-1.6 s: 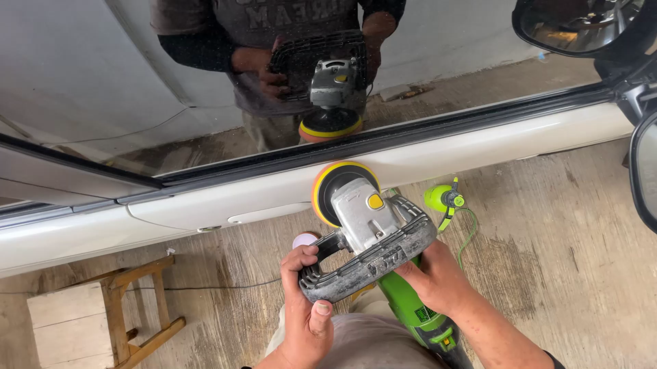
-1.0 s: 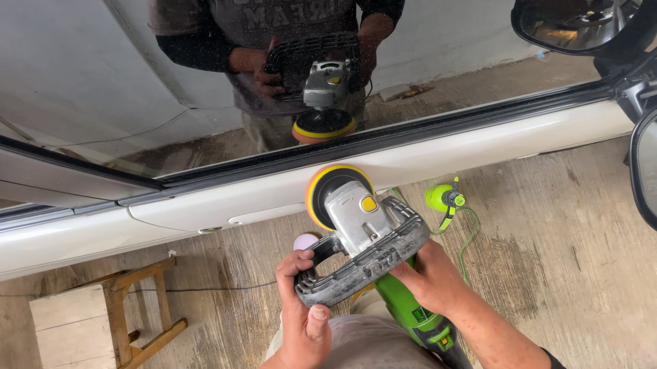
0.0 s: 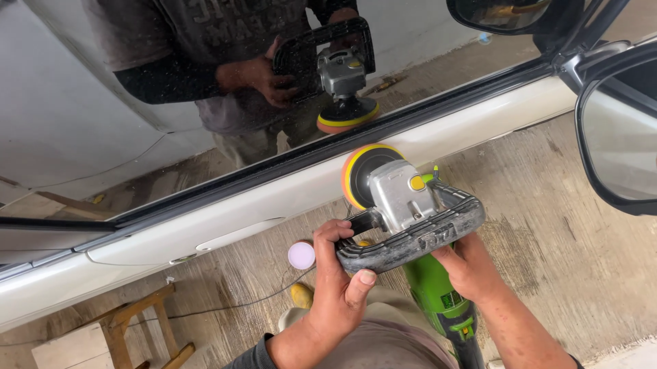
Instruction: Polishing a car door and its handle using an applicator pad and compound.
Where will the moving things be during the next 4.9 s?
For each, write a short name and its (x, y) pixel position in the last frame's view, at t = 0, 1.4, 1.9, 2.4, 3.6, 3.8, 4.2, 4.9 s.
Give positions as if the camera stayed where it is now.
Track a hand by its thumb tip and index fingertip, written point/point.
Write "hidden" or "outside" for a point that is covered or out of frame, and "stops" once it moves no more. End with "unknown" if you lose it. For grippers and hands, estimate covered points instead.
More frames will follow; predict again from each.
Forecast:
green electric polisher: (423, 244) (343, 291) (324, 256) (318, 280) (308, 318) (313, 323) (322, 316) (335, 297)
orange foam polishing pad: (372, 174) (331, 269) (307, 259) (288, 281) (287, 272) (292, 270) (300, 262) (315, 243)
left hand: (373, 272)/(349, 232) (366, 320)/(360, 306) unknown
right hand: (430, 243)/(424, 224) (356, 308)/(354, 291) (340, 265)/(335, 253) (344, 266)/(343, 259) (334, 279)/(327, 264) (336, 286)/(324, 273) (341, 282)/(330, 271) (338, 274)/(332, 264)

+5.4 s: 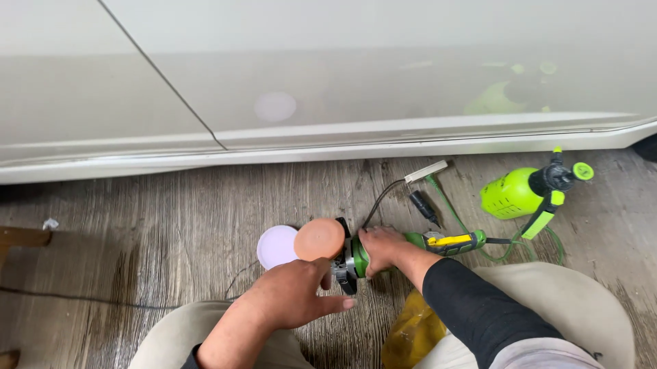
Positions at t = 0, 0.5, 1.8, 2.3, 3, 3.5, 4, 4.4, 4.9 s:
green electric polisher: (378, 251) (384, 252) (400, 269) stops
orange foam polishing pad: (319, 240) (334, 259) (347, 283) stops
left hand: (349, 306)/(320, 287) (353, 306)/(319, 284) (344, 303)/(317, 271) (343, 305)/(320, 264) (342, 307)/(320, 270) stops
right hand: (370, 276)/(363, 234) (373, 278)/(360, 241) (333, 241)/(343, 240) (327, 271)/(340, 255) (330, 267)/(342, 256) (331, 264)/(346, 257) (332, 263)/(347, 256) (334, 269)/(344, 253) (338, 281)/(345, 250)

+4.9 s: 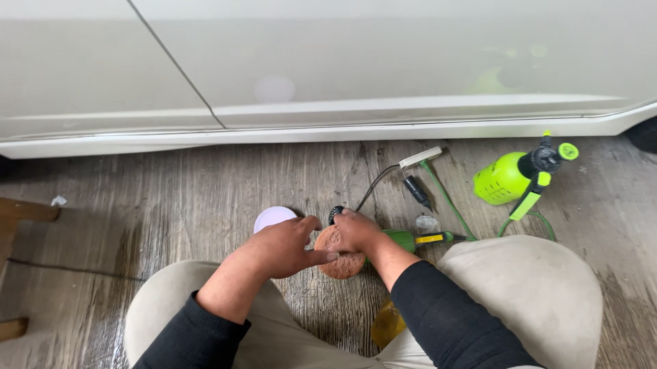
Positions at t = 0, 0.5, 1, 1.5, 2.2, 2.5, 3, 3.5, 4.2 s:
orange foam polishing pad: (340, 253) (336, 256) (338, 256) (336, 258) (316, 254) (310, 214) (328, 203) (318, 189) outside
left hand: (332, 259)/(315, 229) (331, 262)/(312, 228) (332, 263)/(313, 229) (334, 263)/(312, 232) (333, 259)/(317, 215) (343, 242)/(308, 188) (345, 271)/(335, 219) (332, 217)/(296, 175) (233, 159)/(193, 116)
right hand: (331, 252)/(339, 224) (330, 249)/(335, 223) (330, 250)/(339, 224) (325, 249)/(342, 240) (318, 225)/(306, 220) (333, 189)/(298, 194) (351, 177)/(347, 181) (339, 166)/(327, 167) outside

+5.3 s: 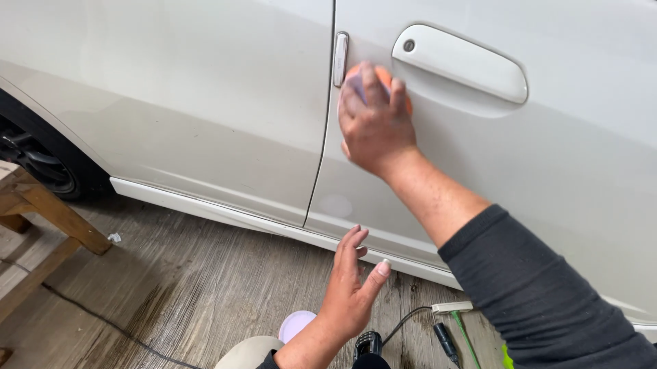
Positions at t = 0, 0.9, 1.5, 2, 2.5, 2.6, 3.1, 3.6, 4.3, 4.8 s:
orange foam polishing pad: (376, 94) (391, 288) (406, 264) (409, 255) (433, 292) (424, 301) (390, 342) outside stops
small black squeeze bottle: (446, 342) (446, 342) (446, 342) (446, 342) (448, 299) (446, 299) (422, 286) (408, 280) (414, 282) (453, 275)
left hand: (388, 265)/(364, 230) (412, 332)/(387, 294) (407, 300)/(378, 255) (381, 254)/(374, 236) (409, 306)/(409, 283) (403, 317)/(404, 297) (370, 341)/(378, 328) (392, 263)/(369, 248) (407, 287)/(392, 268) (360, 255)/(361, 240)
right hand: (349, 136)/(346, 98) (399, 281)/(385, 284) (405, 264)/(385, 257) (399, 256)/(382, 252) (438, 312)/(449, 301) (438, 315)/(450, 299) (414, 285)/(414, 291) (391, 288)/(383, 269) (411, 262)/(405, 247) (451, 270)/(424, 241)

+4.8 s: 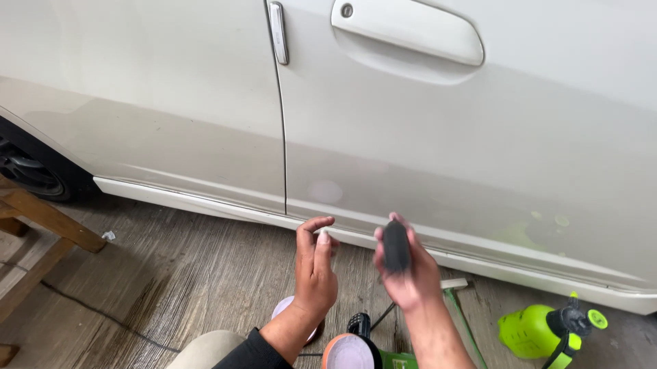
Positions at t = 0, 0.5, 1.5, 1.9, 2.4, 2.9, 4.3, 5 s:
small black squeeze bottle: (396, 247) (327, 243) (286, 227) (284, 227) (314, 225) (304, 228) stops
left hand: (325, 236)/(328, 221) (356, 241)/(342, 232) (282, 204)/(287, 217) (280, 205)/(284, 218) (290, 214)/(311, 209) (284, 218)/(310, 213) (286, 221)/(311, 216) (286, 221)/(309, 218)
right hand: (416, 247)/(390, 219) (373, 253)/(346, 249) (372, 256)/(325, 261) (371, 257)/(324, 262) (421, 167)/(434, 125) (401, 130)/(456, 66) (435, 147)/(472, 72) (340, 125)/(363, 41)

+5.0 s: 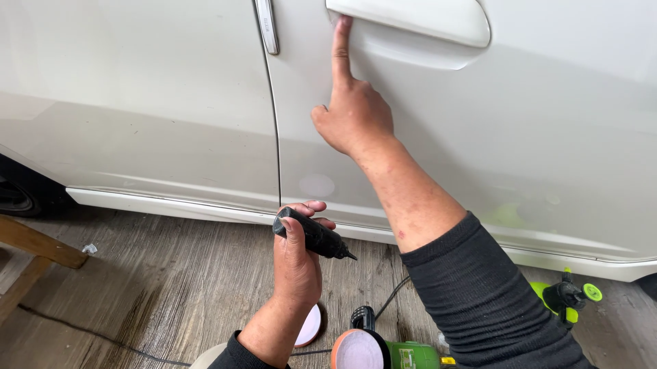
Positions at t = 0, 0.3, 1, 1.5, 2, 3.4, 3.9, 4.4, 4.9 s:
small black squeeze bottle: (313, 234) (309, 234) (318, 238) (322, 240) (323, 242) (320, 243) (322, 244) stops
left hand: (285, 220)/(307, 213) (280, 220)/(304, 212) (293, 222)/(313, 216) (298, 223)/(319, 217) (301, 225)/(320, 219) (297, 227)/(318, 220) (300, 228)/(318, 222) stops
right hand: (332, 112)/(354, 19) (356, 113)/(359, 19) (457, 133)/(474, 50) (428, 120)/(458, 54) (446, 99)/outside (398, 103)/(382, 10) (436, 121)/(460, 27) (401, 128)/(435, 48) (382, 106)/(410, 37)

